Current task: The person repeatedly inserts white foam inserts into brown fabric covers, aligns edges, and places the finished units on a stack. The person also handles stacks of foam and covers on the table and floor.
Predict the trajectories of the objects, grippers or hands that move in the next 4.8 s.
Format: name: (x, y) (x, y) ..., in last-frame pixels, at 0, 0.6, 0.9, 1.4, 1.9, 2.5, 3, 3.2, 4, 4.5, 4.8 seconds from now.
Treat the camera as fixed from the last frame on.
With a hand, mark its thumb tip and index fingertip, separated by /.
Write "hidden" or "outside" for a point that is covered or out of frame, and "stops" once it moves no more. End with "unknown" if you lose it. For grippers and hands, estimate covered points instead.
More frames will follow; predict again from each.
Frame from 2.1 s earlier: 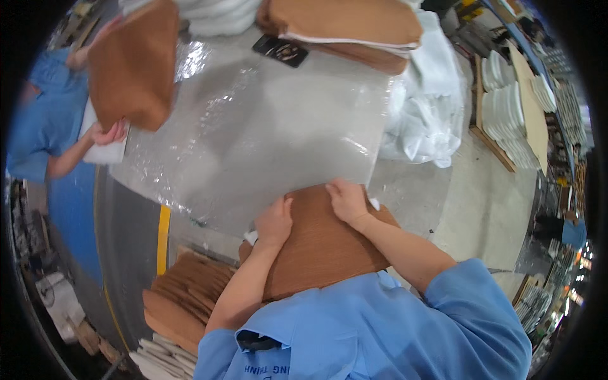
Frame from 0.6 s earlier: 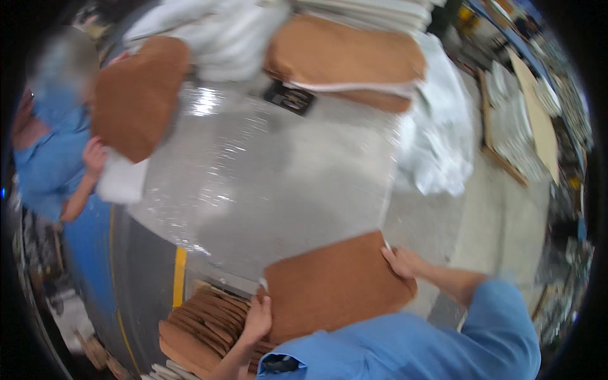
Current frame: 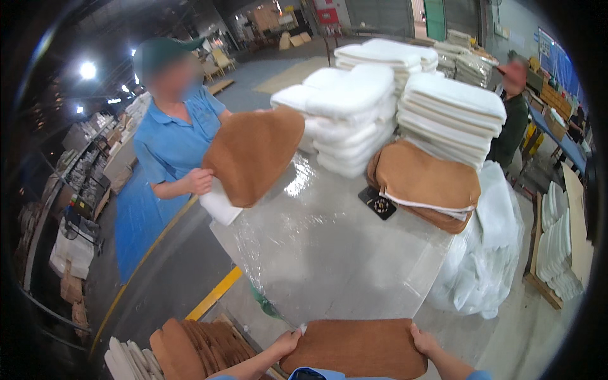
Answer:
brown fabric cover with foam insert: (355, 349) (418, 312) (390, 301) (387, 308) (383, 303) (380, 301) (378, 302) (377, 304) (375, 308) (368, 301) (358, 300)
small white scrap of foam padding: hidden hidden hidden hidden hidden hidden (397, 232) (386, 236) (344, 248) (248, 293) hidden
left hand: (303, 325)/(298, 331) (369, 221)/(384, 221) (382, 211)/(392, 209) (377, 228)/(398, 228) (379, 224)/(398, 226) (371, 219)/(390, 222) (382, 222)/(388, 218) (384, 226)/(389, 219) (338, 249)/(340, 248) (249, 292)/(248, 291) (257, 273)/(259, 272)
right hand: (414, 324)/(416, 332) (467, 353)/(452, 337) (415, 352)/(400, 341) (412, 285)/(423, 269) (397, 237)/(399, 235) (384, 222)/(383, 221) (384, 251)/(387, 248) (386, 224)/(383, 223) (366, 236)/(364, 220) (364, 238)/(361, 229) (357, 237)/(357, 232)

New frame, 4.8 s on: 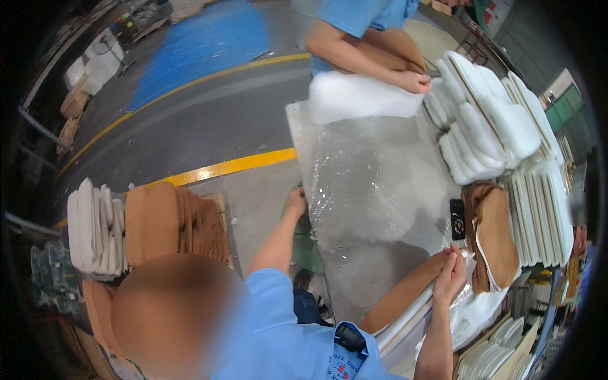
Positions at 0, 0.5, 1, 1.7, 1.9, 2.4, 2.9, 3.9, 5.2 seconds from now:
brown fabric cover with foam insert: (410, 302) (418, 314) (412, 304) (410, 297) (413, 304) (428, 307) (428, 304) (420, 288) (426, 299)
left hand: (309, 192)/(310, 191) (298, 213)/(299, 206) (446, 228)/(448, 222) (460, 250)/(462, 248) (465, 250)/(465, 250) (457, 257)/(455, 264) (452, 253)/(451, 260) (463, 208)/(466, 209) (453, 241)/(453, 250)
right hand: (454, 254)/(451, 246) (429, 263)/(431, 259) (401, 275)/(404, 269) (461, 257)/(453, 260) (459, 261)/(452, 264) (446, 276)/(446, 281) (482, 248)/(471, 248) (471, 219)/(469, 209) (448, 259)/(446, 264)

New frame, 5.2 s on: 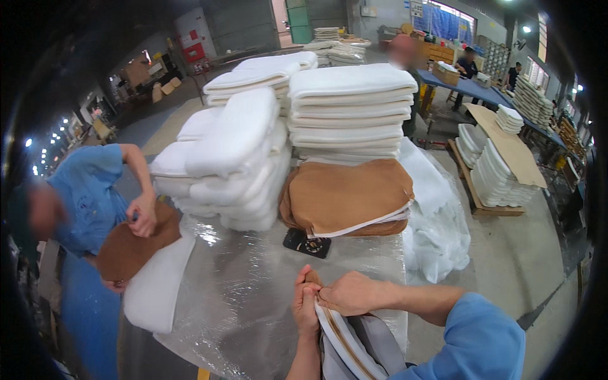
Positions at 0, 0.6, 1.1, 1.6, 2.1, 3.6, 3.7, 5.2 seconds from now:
brown fabric cover with foam insert: (353, 340) (354, 348) (342, 348) (325, 350) (326, 346) (347, 355) (350, 353) (354, 333)
left hand: (308, 286)/(319, 288) (314, 292)/(323, 294) (292, 307)/(298, 298) outside outside (275, 276)/(301, 279) (285, 273)/(309, 277) (304, 241)/(311, 246)
right hand: (322, 305)/(332, 299) (310, 262)/(302, 265) (295, 282)/(292, 284) (289, 268)/(291, 270) (322, 249)/(320, 259) (410, 370)/(400, 378) (410, 367)/(401, 377) (325, 244)/(303, 238)

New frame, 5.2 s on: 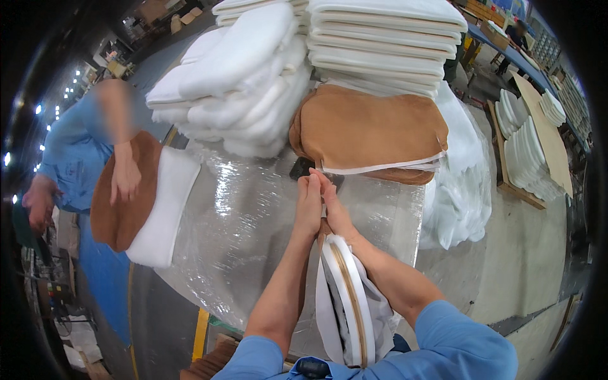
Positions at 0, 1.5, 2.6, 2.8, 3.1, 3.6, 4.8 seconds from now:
brown fabric cover with foam insert: (348, 294) (359, 293) (343, 284) (345, 284) (344, 288) (350, 281) (342, 293)
left hand: (310, 176)/(319, 182) (331, 242)/(329, 245) (284, 177)/(293, 173) (287, 170)/(284, 163) (291, 167)/(287, 157) (296, 213)/(280, 186) (265, 319)/(251, 302)
right hand: (332, 183)/(310, 172) (335, 231)/(332, 226) (329, 148)/(310, 155) (309, 166)/(291, 159) (319, 179)/(302, 161) (316, 221)/(306, 209) (436, 238)/(410, 247)

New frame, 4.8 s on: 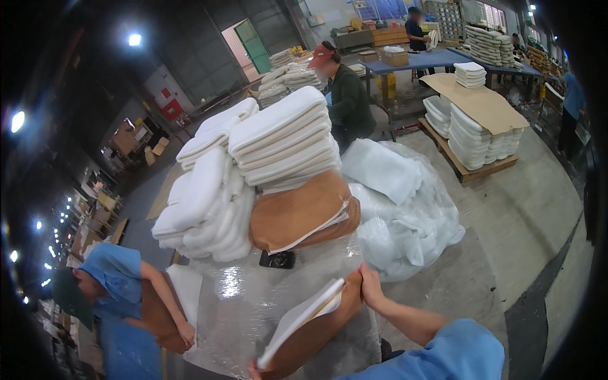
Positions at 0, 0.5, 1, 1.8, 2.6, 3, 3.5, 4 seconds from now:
brown fabric cover with foam insert: (312, 326) (320, 316) (326, 314) (326, 314) (347, 312) (344, 325) (332, 334) (354, 356)
left hand: (265, 361)/(255, 355) (313, 356)/(295, 341) (311, 272)/(302, 256) (308, 263)/(311, 265) (303, 324)/(301, 324) (275, 362)/(283, 358) (262, 366)/(275, 365) (305, 378)/(307, 379)
right hand: (364, 261)/(350, 276) (319, 238)/(311, 249) (320, 261)/(325, 256) (318, 281)/(329, 281) (340, 244)/(337, 248) (382, 265)/(375, 274) (381, 270)/(369, 283) (363, 310)/(365, 310)

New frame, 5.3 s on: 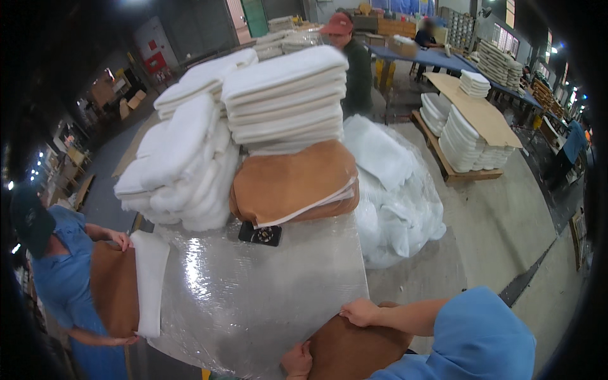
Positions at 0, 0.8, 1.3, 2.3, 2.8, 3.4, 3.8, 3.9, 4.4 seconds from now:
brown fabric cover with foam insert: (356, 347) (349, 355) (351, 357) (351, 355) (330, 327) (331, 308) (317, 340) (333, 355) (347, 358)
left hand: (308, 341)/(303, 345) outside/(339, 366) (339, 359)/(330, 346) outside (287, 373)/(295, 371) (316, 358)/(323, 356) (244, 354)/(264, 352) (263, 355)/(282, 359) (313, 352)/(310, 353)
right hand: (340, 314)/(346, 314) (366, 364)/(357, 350) (353, 349)/(345, 336) (368, 304)/(376, 310) (371, 248)/(351, 261) (339, 323)/(348, 293) (382, 345)/(347, 331) (382, 356)/(345, 359) (342, 329)/(325, 319)

